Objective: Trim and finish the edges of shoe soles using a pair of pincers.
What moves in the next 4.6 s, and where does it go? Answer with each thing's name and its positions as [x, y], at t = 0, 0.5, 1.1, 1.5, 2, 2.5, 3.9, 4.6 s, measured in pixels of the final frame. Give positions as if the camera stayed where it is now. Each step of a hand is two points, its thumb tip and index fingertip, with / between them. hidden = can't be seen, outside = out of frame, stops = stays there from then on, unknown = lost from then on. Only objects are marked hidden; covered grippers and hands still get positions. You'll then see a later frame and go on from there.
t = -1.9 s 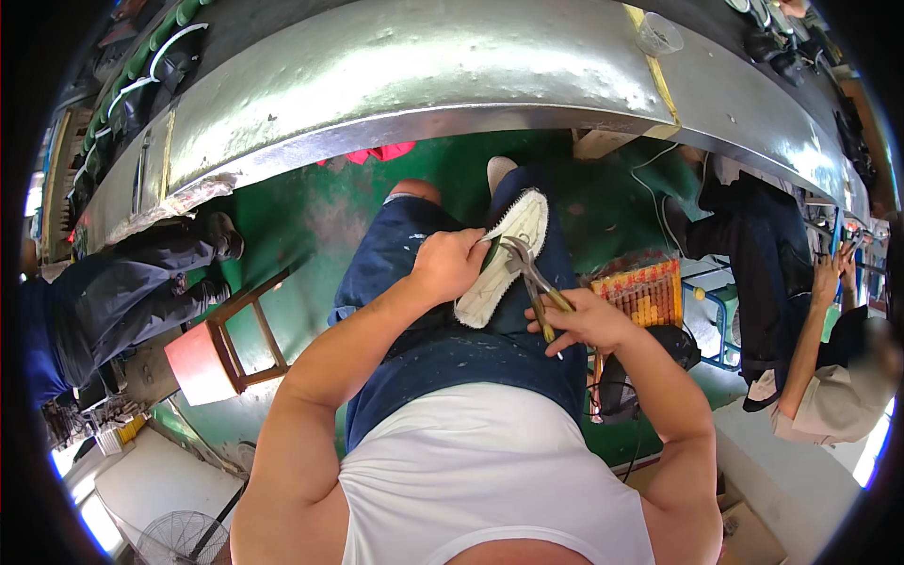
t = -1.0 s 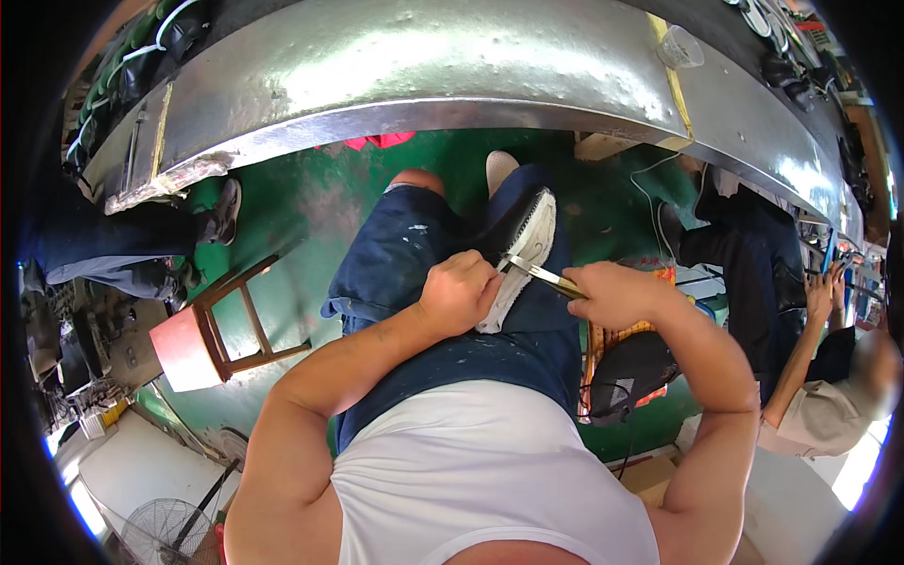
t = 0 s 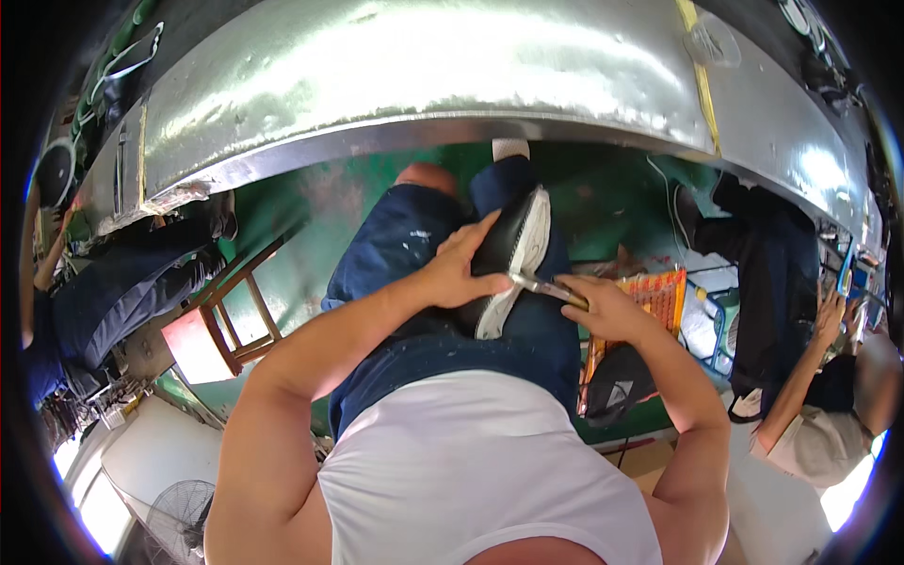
metal pincers with yellow handles: [545, 288] [546, 255] [550, 208] [540, 215] [523, 298] [510, 292] [557, 265] [612, 148]
black shoe on green last: [510, 261] [508, 250] [514, 251] [511, 247] [509, 241] [502, 239] [501, 232] [459, 91]
left hand: [502, 287]/[496, 211] [502, 262]/[482, 201] [509, 250]/[524, 212] [505, 244]/[471, 190] [511, 248]/[499, 193] [507, 246]/[488, 191] [507, 230]/[482, 200] [372, 97]/[476, 91]
right hand: [567, 310]/[564, 282] [546, 291]/[548, 293] [555, 241]/[555, 256] [547, 247]/[556, 259] [550, 329]/[552, 297] [535, 316]/[543, 297] [564, 280]/[550, 292] [622, 188]/[639, 173]

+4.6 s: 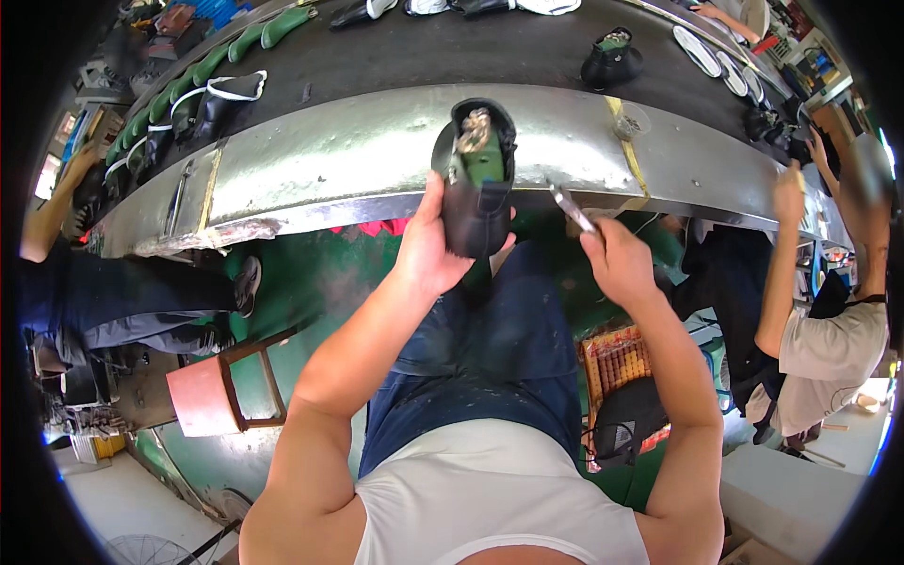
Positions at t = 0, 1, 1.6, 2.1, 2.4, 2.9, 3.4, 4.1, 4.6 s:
metal pincers with yellow handles: [573, 212] [548, 146] [552, 159] [552, 155] [551, 155] [555, 141] [495, 259] [450, 177] [459, 171]
black shoe on green last: [477, 177] [514, 47] [545, 58] stops
black shoe on green last: hidden [331, 25] [327, 25] [333, 22] [325, 23] [361, 68] [424, 128] [399, 129] [406, 128]
left hand: [427, 177]/[487, 178] [514, 79]/[490, 57] [333, 46]/[301, 57] [326, 57]/[311, 61] [318, 53]/[309, 59] [315, 86]/[297, 105] [427, 109]/[392, 77] [415, 83]/[381, 82] [424, 85]/[379, 76]
right hand: [584, 236]/[595, 227] [568, 161]/[579, 136] [577, 174]/[586, 146] [576, 171]/[586, 143] [572, 170]/[584, 142] [575, 156]/[589, 139] [483, 286]/[473, 279] [453, 208]/[465, 217] [471, 199]/[486, 196]

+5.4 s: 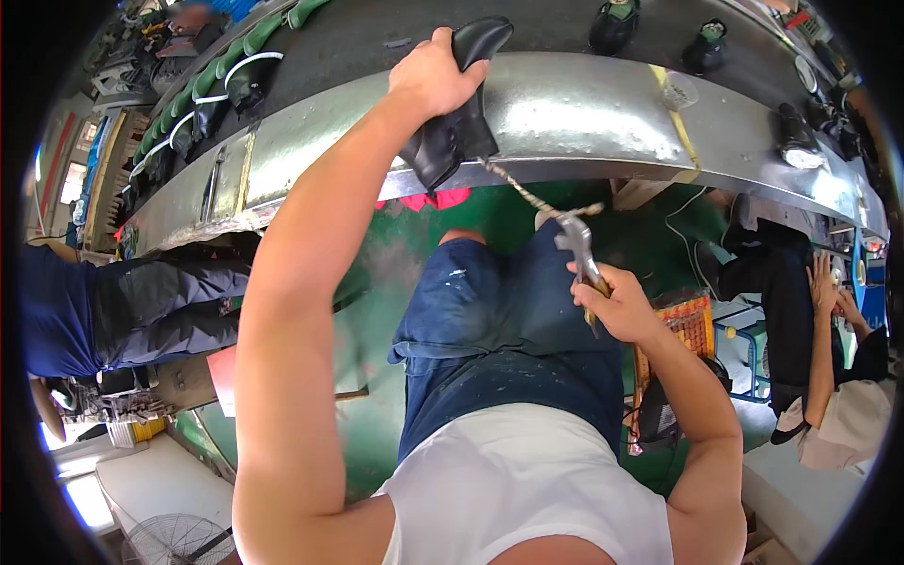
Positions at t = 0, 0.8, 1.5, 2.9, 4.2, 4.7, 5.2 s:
metal pincers with yellow handles: [583, 258] [633, 272] [565, 304] [574, 230] [592, 318] [561, 311] [560, 318]
black shoe on green last: [459, 106] [526, 277] [523, 292] [539, 288] [545, 292] [550, 296] [548, 289]
left hand: [485, 65]/[443, 36] [508, 330]/[541, 314] [525, 257]/[520, 218] [545, 312]/[516, 250] [537, 324]/[514, 279] [535, 331]/[512, 289] [513, 284]/[513, 274]
right hand: [578, 288]/[572, 280] [627, 301]/[624, 299] [572, 342]/[563, 325] [560, 261]/[556, 258] [607, 352]/[605, 332] [604, 337]/[605, 327] [579, 340]/[585, 327]

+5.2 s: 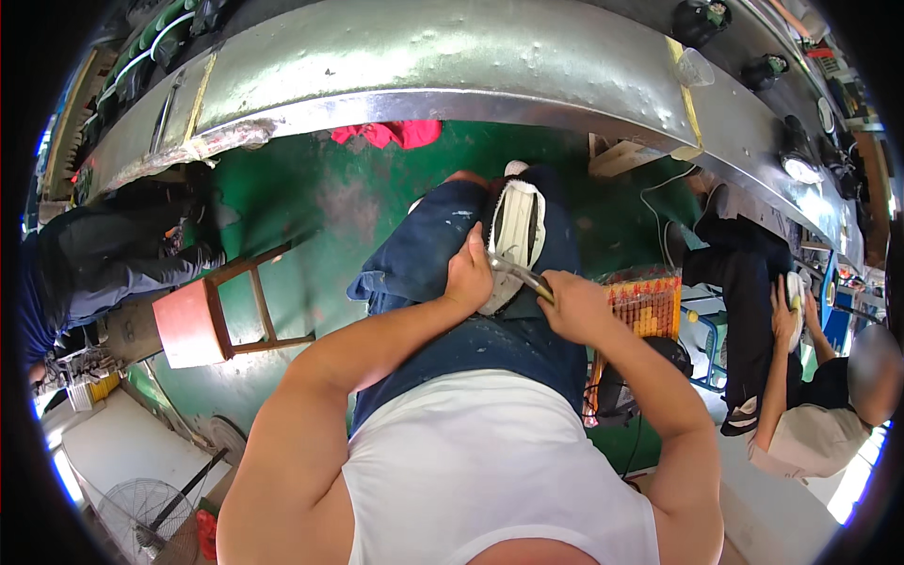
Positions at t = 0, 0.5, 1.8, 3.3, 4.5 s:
metal pincers with yellow handles: [524, 275] [536, 243] [547, 254] [563, 274] [537, 245]
black shoe on green last: [513, 243] [512, 243] [519, 250] [534, 243] [516, 239]
left hand: [476, 234]/[476, 223] [491, 249]/[480, 215] [504, 301]/[486, 229] [509, 263]/[510, 261] [504, 237]/[486, 202]
right hand: [543, 301]/[550, 288] [555, 263]/[556, 245] [557, 280]/[564, 291] [586, 308]/[581, 279] [543, 281]/[543, 287]

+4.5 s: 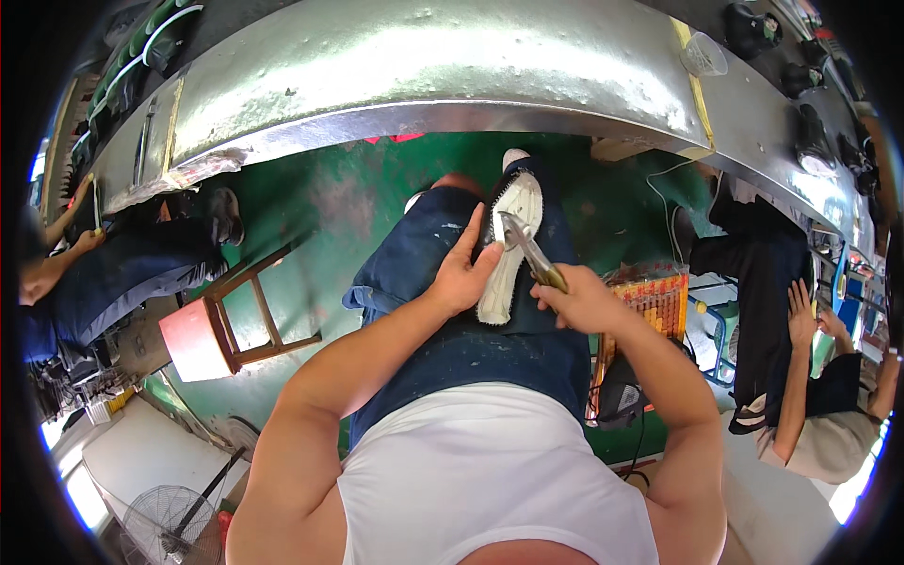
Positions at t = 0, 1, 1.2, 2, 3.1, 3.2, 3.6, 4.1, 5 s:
metal pincers with yellow handles: [531, 251] [554, 193] [529, 196] [545, 244] [606, 44] [608, 44] [605, 63] [593, 95] [598, 55]
black shoe on green last: [510, 244] [516, 246] [513, 247] [508, 241] [492, 16] outside hidden outside outside
left hand: [497, 244]/[477, 205] [504, 247]/[521, 216] [507, 257]/[518, 216] [515, 250]/[494, 205] [513, 108]/[461, 36] [526, 63]/[480, 3] outside outside [277, 111]/[303, 61]
right hand: [538, 291]/[540, 295] [565, 219]/[560, 242] [547, 224]/[559, 250] [551, 280]/[556, 289] [619, 72]/[639, 54] [622, 77]/[642, 58] [622, 93]/[643, 67] [624, 125]/[636, 82] [616, 86]/[637, 65]

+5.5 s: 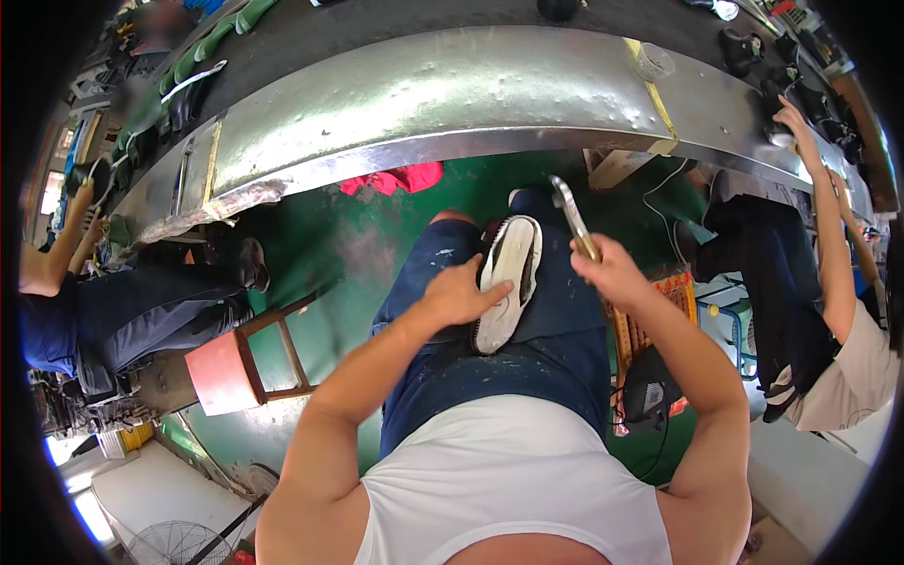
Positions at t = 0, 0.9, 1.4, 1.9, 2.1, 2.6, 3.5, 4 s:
metal pincers with yellow handles: [573, 218] [530, 272] [540, 264] [551, 248] [549, 269] [534, 291] [538, 284] [526, 296]
left hand: [512, 288]/[480, 253] [481, 244]/[483, 218] [509, 230]/[509, 218] [499, 259]/[491, 236] [479, 280]/[491, 258] [503, 311]/[479, 266] [492, 309]/[495, 266] [477, 259]/[481, 254]
right hand: [570, 259]/[570, 248] [532, 305]/[528, 311] [549, 302]/[554, 300] [553, 278]/[560, 292] [561, 307]/[566, 302] [565, 312]/[562, 293] [579, 305]/[580, 291] [538, 314]/[543, 303]

